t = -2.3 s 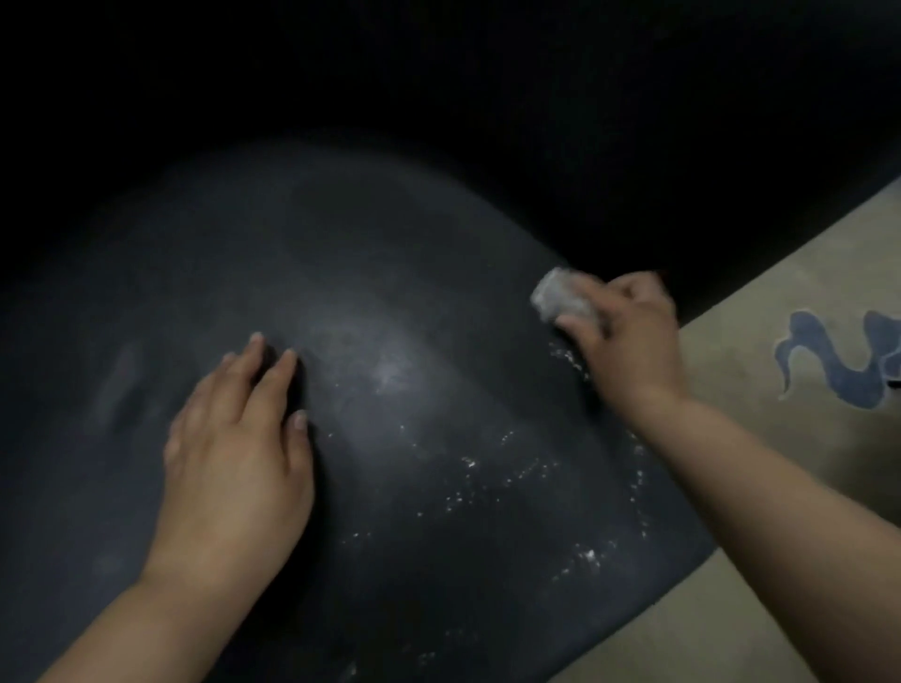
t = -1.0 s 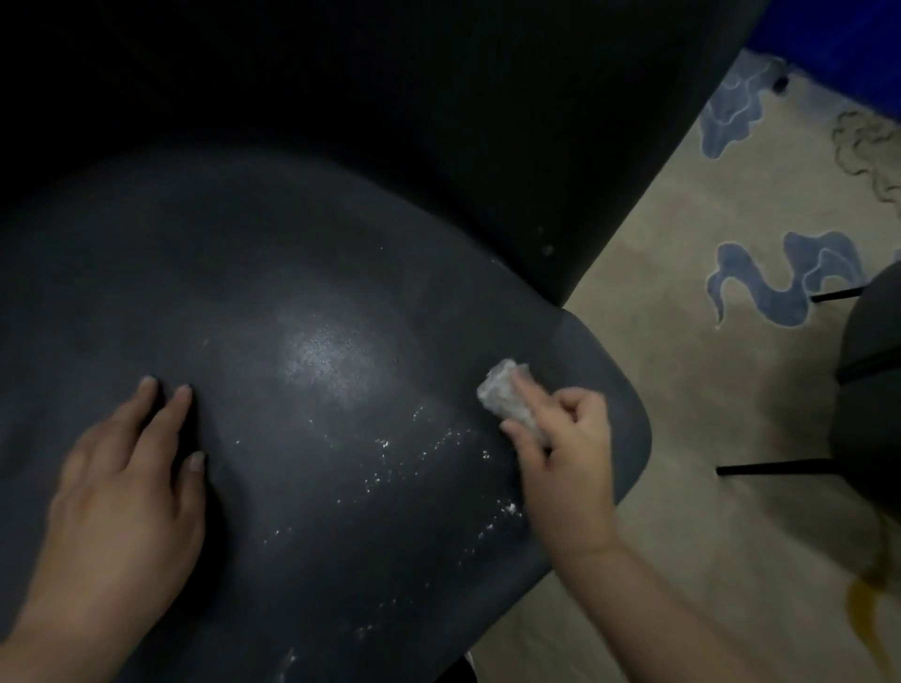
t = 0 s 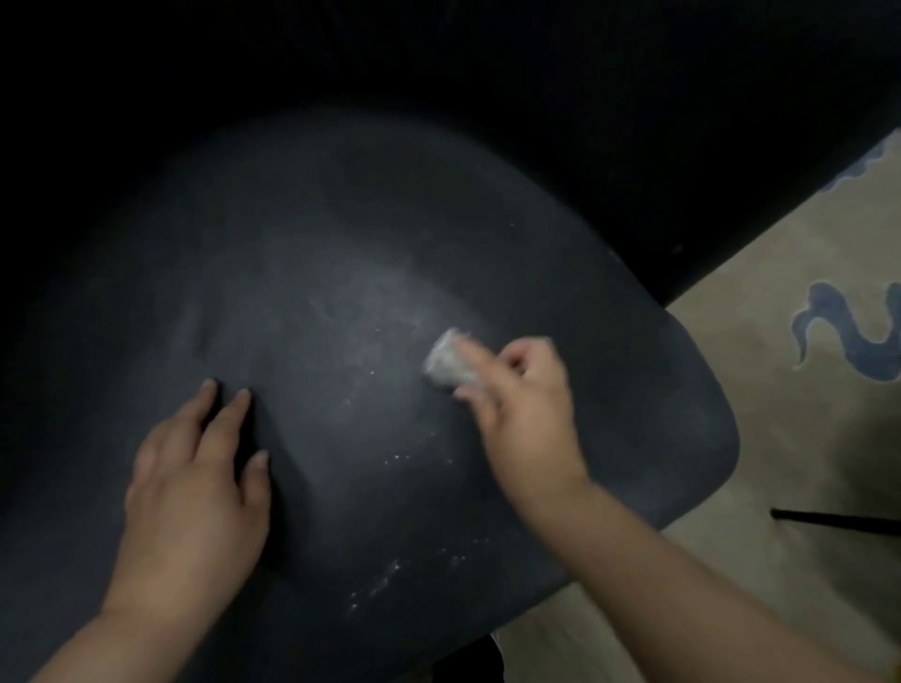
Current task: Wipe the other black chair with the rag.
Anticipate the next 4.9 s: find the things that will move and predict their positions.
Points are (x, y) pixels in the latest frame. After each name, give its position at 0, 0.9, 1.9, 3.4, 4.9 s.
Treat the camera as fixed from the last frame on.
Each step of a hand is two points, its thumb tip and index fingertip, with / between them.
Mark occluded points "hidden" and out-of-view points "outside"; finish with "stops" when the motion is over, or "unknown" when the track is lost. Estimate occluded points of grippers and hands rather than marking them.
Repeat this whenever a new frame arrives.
small gray rag: (452, 360) (352, 260) (339, 464) (465, 513) (505, 301)
left hand: (254, 460)/(234, 397) (199, 486)/(183, 430) (309, 521)/(274, 426) (244, 539)/(250, 475) (349, 298)/(319, 248)
right hand: (468, 380)/(462, 331) (369, 273)/(355, 233) (359, 496)/(336, 442) (462, 547)/(486, 500) (511, 322)/(523, 272)

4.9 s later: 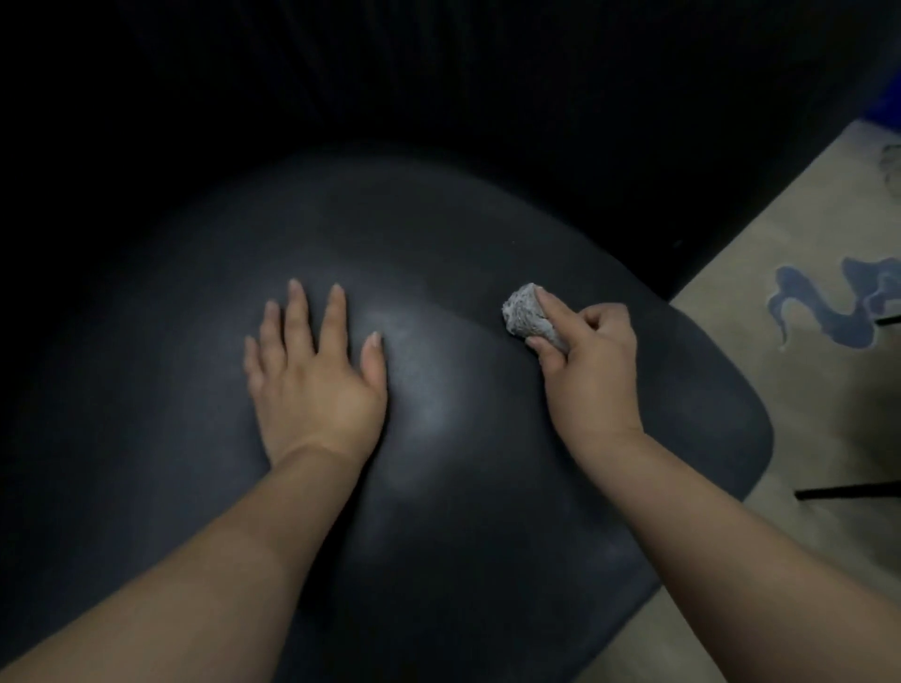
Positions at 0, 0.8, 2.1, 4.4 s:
small gray rag: (528, 314) (608, 251) (474, 154) (517, 147)
left hand: (372, 333)/(333, 288) (364, 350)/(329, 303) stops
right hand: (537, 335)/(542, 283) (607, 253)/(624, 251) (479, 160)/(493, 154) (538, 126)/(530, 159)

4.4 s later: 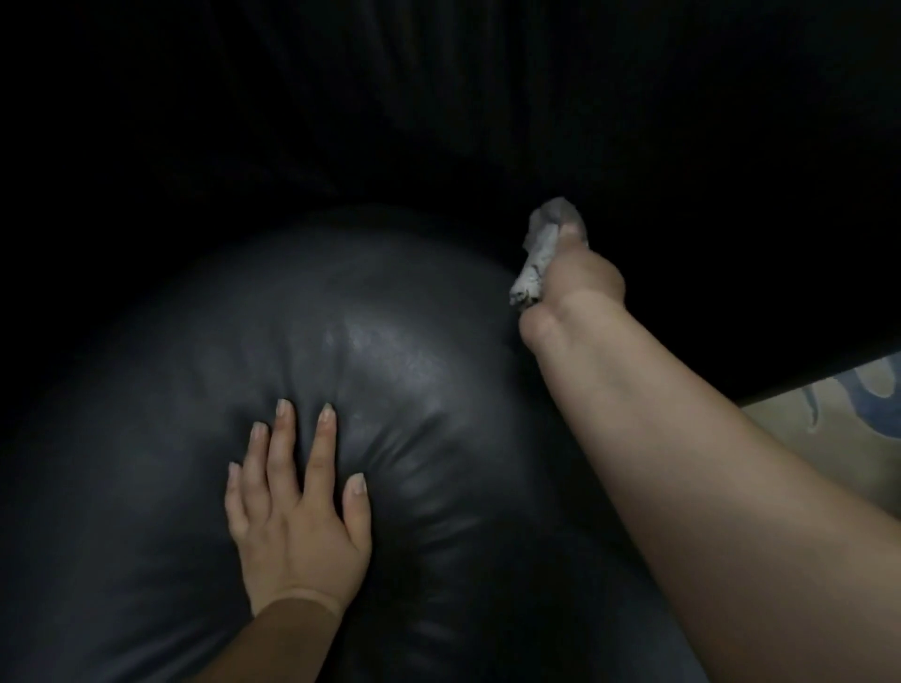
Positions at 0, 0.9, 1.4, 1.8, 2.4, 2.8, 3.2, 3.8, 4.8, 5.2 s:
small gray rag: (546, 244) (694, 407) (610, 359) (533, 336) (549, 458) outside outside hidden hidden hidden
left hand: (350, 472)/(316, 409) (349, 473)/(313, 409) (347, 473)/(311, 410) (346, 475)/(312, 411) (353, 469)/(319, 408) (340, 501)/(324, 422) outside unknown
right hand: (574, 229)/(560, 255) (693, 422)/(710, 386) (615, 362)/(623, 330) (541, 352)/(534, 316) (562, 490)/(562, 435) outside outside unknown

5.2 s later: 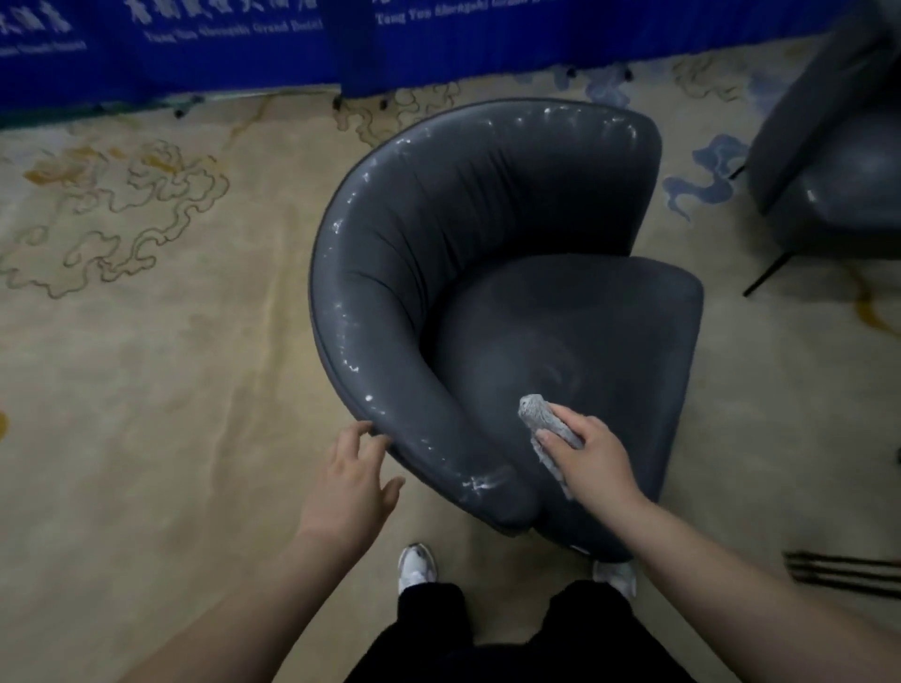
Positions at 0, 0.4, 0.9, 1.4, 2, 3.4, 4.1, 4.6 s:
small gray rag: (542, 423) (537, 467) (523, 460) (489, 452) (446, 446) (428, 461) (361, 392) (343, 371)
left hand: (400, 482)/(388, 443) (391, 476)/(404, 424) (388, 499)/(398, 447) (383, 505)/(398, 448) (382, 493)/(402, 436) (369, 437)/(326, 389) (360, 443)/(332, 376) (318, 398)/(306, 340)
right hand: (541, 431)/(540, 402) (531, 471)/(541, 449) (526, 460)/(524, 454) (491, 467)/(493, 435) (457, 471)/(459, 428) (446, 485)/(428, 439) (374, 396)/(365, 379) (353, 383)/(342, 356)

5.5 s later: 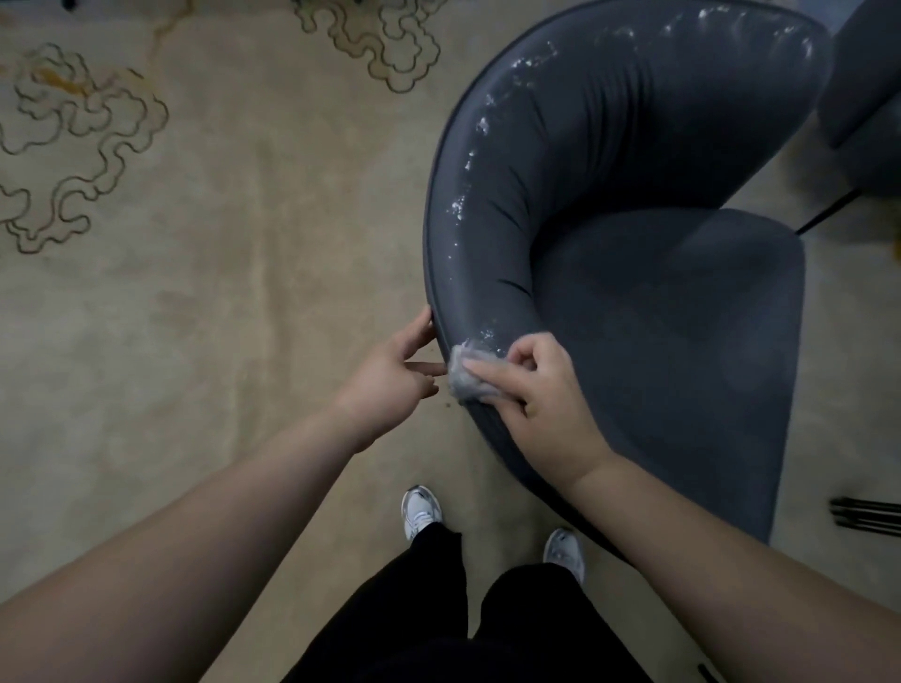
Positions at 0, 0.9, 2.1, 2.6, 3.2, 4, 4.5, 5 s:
small gray rag: (473, 373) (438, 309) (445, 225) (457, 171) (476, 153) (453, 150) (459, 122) (480, 101)
left hand: (426, 386)/(440, 298) (425, 372)/(438, 301) (427, 207)/(437, 138) (431, 241)/(439, 166) (473, 198)/(434, 171) (459, 193)/(433, 171) stops
right hand: (492, 388)/(471, 361) (463, 319)/(438, 300) (458, 243)/(449, 201) (466, 188)/(464, 146) (482, 173)/(481, 123) (470, 152)/(450, 140) (474, 129)/(460, 103) (493, 118)/(482, 82)

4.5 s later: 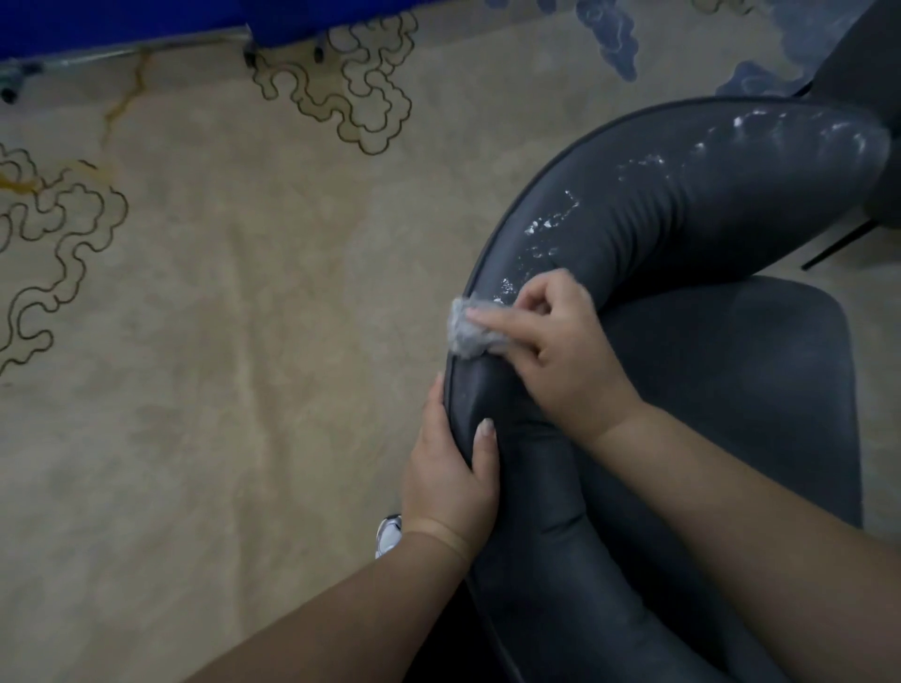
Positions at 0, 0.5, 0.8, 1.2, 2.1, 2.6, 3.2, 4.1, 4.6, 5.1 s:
small gray rag: (476, 328) (499, 295) (488, 303) (496, 317) (476, 337) (560, 280) (590, 192) (538, 195) (532, 193) (563, 180)
left hand: (491, 421)/(447, 368) (486, 419)/(442, 366) (487, 419)/(442, 369) (491, 420)/(444, 367) (510, 432)/(468, 379) (493, 242)/(491, 244) (497, 223)/(507, 207) (496, 218)/(507, 212) (492, 217)/(505, 215) (489, 217)/(503, 221)
right hand: (496, 334)/(475, 306) (517, 312)/(500, 274) (506, 315)/(493, 276) (513, 341)/(501, 295) (500, 341)/(476, 312) (565, 301)/(577, 259) (581, 217)/(611, 173) (546, 210)/(566, 181) (548, 208)/(557, 173) (574, 197)/(587, 154)

